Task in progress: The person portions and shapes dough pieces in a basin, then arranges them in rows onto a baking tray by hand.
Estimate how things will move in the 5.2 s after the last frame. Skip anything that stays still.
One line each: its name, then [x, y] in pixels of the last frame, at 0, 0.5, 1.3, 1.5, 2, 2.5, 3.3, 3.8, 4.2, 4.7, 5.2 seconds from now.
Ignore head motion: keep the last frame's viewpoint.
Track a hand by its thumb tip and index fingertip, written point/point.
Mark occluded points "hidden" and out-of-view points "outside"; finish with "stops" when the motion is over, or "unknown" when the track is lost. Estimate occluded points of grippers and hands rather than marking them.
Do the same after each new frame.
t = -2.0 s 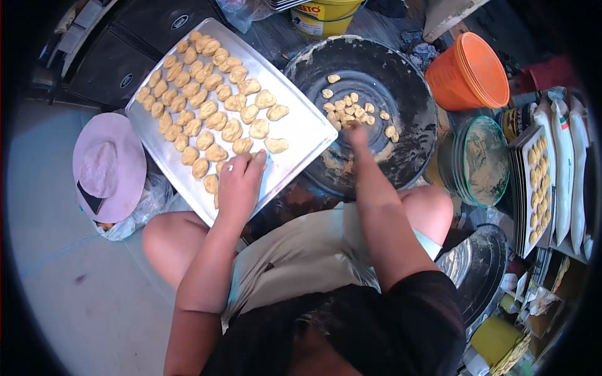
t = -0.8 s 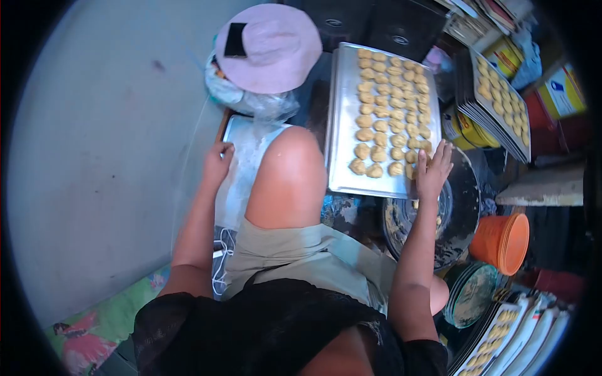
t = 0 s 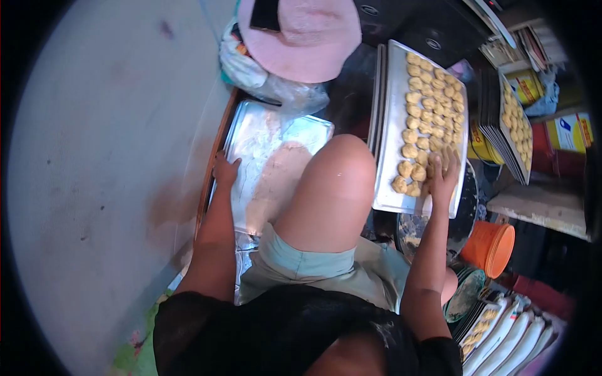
metal baking tray: [273, 169] [241, 175] [450, 119] [422, 124] [381, 132] [428, 148] stops
large bunch of dough pieces: [432, 205] [432, 205] [432, 205] [432, 205] [432, 205] [432, 205] [427, 191] [424, 186] [437, 201] [486, 183] [451, 164]
left hand: [239, 160]/[222, 152] [231, 183]/[216, 177] [420, 82]/[403, 67] [396, 97]/[386, 88] [385, 98]/[376, 84] [438, 251]/[441, 244] [413, 203]/[422, 174] [412, 196]/[423, 176] [434, 209]/[439, 196] [469, 189]/[482, 169] [440, 155]/[437, 135]
right hand: [437, 158]/[448, 148] [462, 182]/[472, 174] [512, 209]/[507, 198] [470, 198]/[469, 194] [493, 175]/[515, 172] [448, 223]/[443, 234] [426, 203]/[431, 181] [420, 198]/[430, 179] [436, 211]/[439, 197] [477, 194]/[484, 174] [409, 207]/[417, 204]

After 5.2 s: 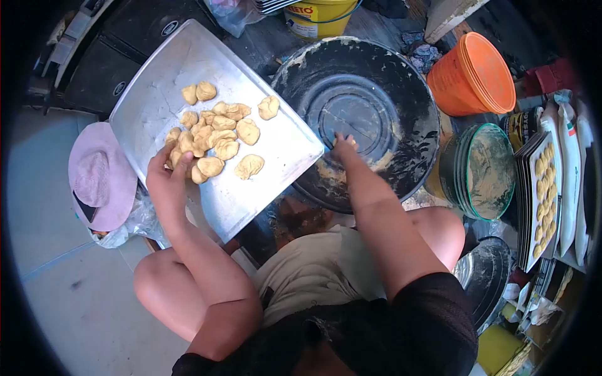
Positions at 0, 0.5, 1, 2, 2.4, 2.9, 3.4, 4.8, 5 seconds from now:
left hand: [189, 153]/[172, 143] [165, 158]/[149, 150] [208, 156]/[202, 131] [457, 307]/[458, 303] [458, 304]/[458, 299] [458, 304]/[457, 299] [456, 301]/[457, 293] [475, 286]/[470, 289] [467, 280]/[461, 284]
right hand: [328, 149]/[337, 134] [298, 59]/[309, 50] [290, 222]/[283, 162] [416, 276]/[419, 270] [412, 272]/[416, 267] [410, 261]/[408, 260] [419, 289]/[423, 287] [413, 289]/[417, 283] [455, 298]/[458, 296]

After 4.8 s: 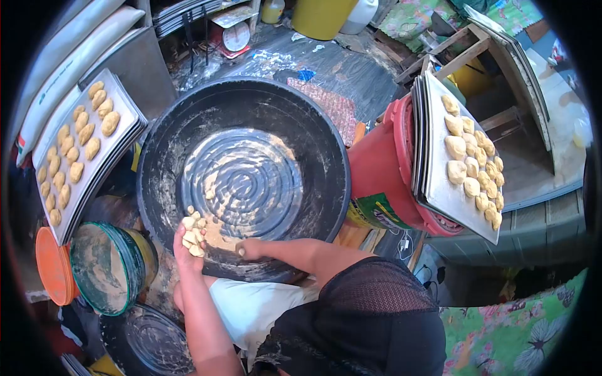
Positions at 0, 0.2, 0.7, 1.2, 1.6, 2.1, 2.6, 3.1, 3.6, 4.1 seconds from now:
handful of dough pieces: [194, 237] [197, 242] [177, 241] [171, 244] [170, 244] [174, 245] [172, 294] outside outside hidden
handful of dough pieces: hidden hidden [186, 221] [186, 221] [192, 224] [222, 248] [237, 248] outside outside hidden
left hand: [181, 227]/[190, 223] [185, 228]/[196, 227] [161, 234]/[166, 231] [155, 239]/[161, 235] [155, 239]/[160, 234] [159, 239]/[165, 234] [155, 294]/[160, 287] outside outside outside
right hand: [241, 248]/[234, 245] [218, 216]/[215, 207] [207, 207]/[208, 195] [200, 210]/[199, 193] [208, 223]/[201, 215] [237, 247]/[230, 242] [241, 231]/[240, 226] outside outside outside

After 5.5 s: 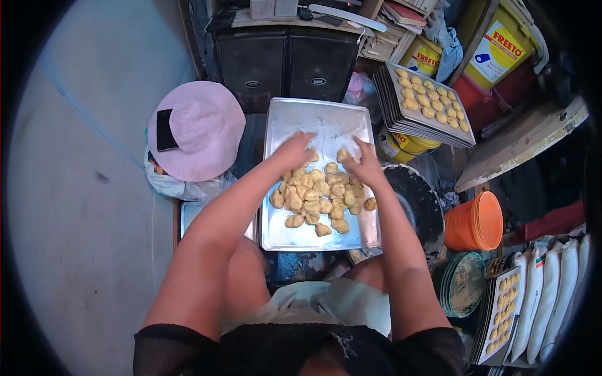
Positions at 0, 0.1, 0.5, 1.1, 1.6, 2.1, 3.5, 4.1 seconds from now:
dough piece: [311, 155] [315, 155] [294, 107] [318, 105] [310, 106] stops
dough piece: [343, 155] [332, 157] [306, 107] [334, 102] [322, 109] stops
left hand: [309, 157]/[313, 139] [311, 156]/[317, 144] [292, 109]/[293, 103] [314, 112]/[316, 102] [309, 112]/[312, 102] [297, 114]/[299, 101] [296, 131]/[293, 124] [307, 123]/[311, 115]
right hand: [343, 164]/[352, 147] [327, 168]/[332, 152] [309, 114]/[309, 101] [335, 113]/[335, 103] [324, 118]/[324, 105] [319, 134]/[318, 121] [317, 128]/[317, 121] [327, 136]/[324, 127]

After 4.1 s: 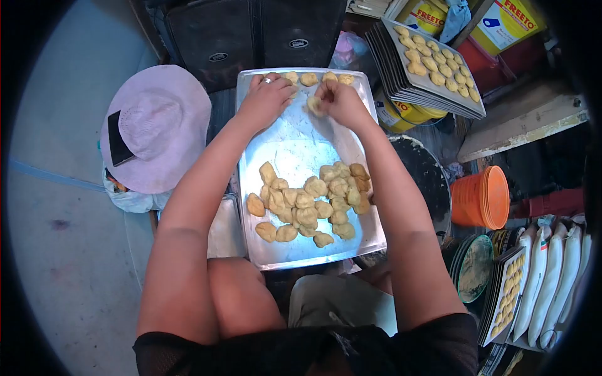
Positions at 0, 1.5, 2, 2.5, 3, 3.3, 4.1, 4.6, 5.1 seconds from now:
dough piece: hidden hidden hidden hidden hidden [337, 128] [353, 111] stops
dough piece: hidden hidden hidden hidden hidden hidden hidden [327, 189] [269, 129]
left hand: [288, 100]/[293, 88] [324, 123]/[329, 112] [262, 113]/[265, 107] [290, 120]/[294, 106] [310, 122]/[316, 113] [315, 117]/[318, 110] [291, 126]/[291, 115] [273, 116]/[278, 102] [268, 135]/[272, 123]
right hand: [316, 115]/[311, 103] [355, 105]/[359, 98] [323, 126]/[322, 112] [349, 168]/[340, 154] [333, 181]/[326, 171] [336, 121]/[343, 109] [355, 116]/[357, 108] [327, 195]/[316, 181] [274, 154]/[275, 140]

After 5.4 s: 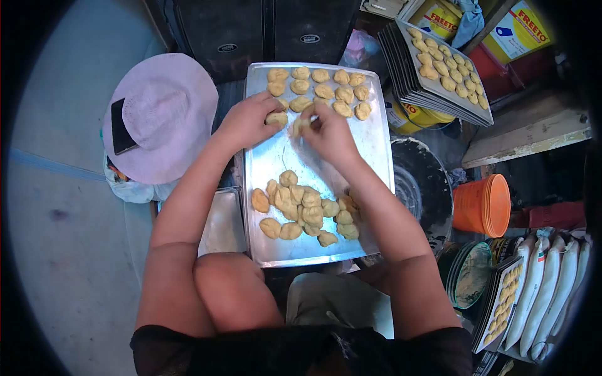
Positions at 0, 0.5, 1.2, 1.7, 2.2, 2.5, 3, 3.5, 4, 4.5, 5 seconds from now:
dough piece: hidden hidden [310, 163] [341, 150] [364, 129] stops
dough piece: hidden hidden hidden hidden hidden hidden hidden [352, 153] [347, 144] stops
dough piece: hidden hidden hidden hidden hidden hidden hidden [374, 190] [375, 145] [372, 144] [369, 143]
left hand: [278, 125]/[278, 114] [301, 129]/[303, 120] [319, 130]/[321, 121] [322, 126]/[323, 117] [278, 187]/[279, 178] [276, 156]/[276, 139] [288, 144]/[288, 132] [320, 151]/[328, 142] [309, 149]/[319, 139] [279, 143]/[281, 126] [283, 134]/[285, 123]
right hand: [299, 138]/[298, 132] [316, 141]/[314, 134] [345, 132]/[344, 127] [347, 159]/[342, 149] [312, 173]/[308, 163] [295, 157]/[294, 144] [334, 151]/[333, 147] [354, 159]/[354, 150] [370, 149]/[377, 146] [347, 151]/[353, 136] [331, 180]/[332, 157]

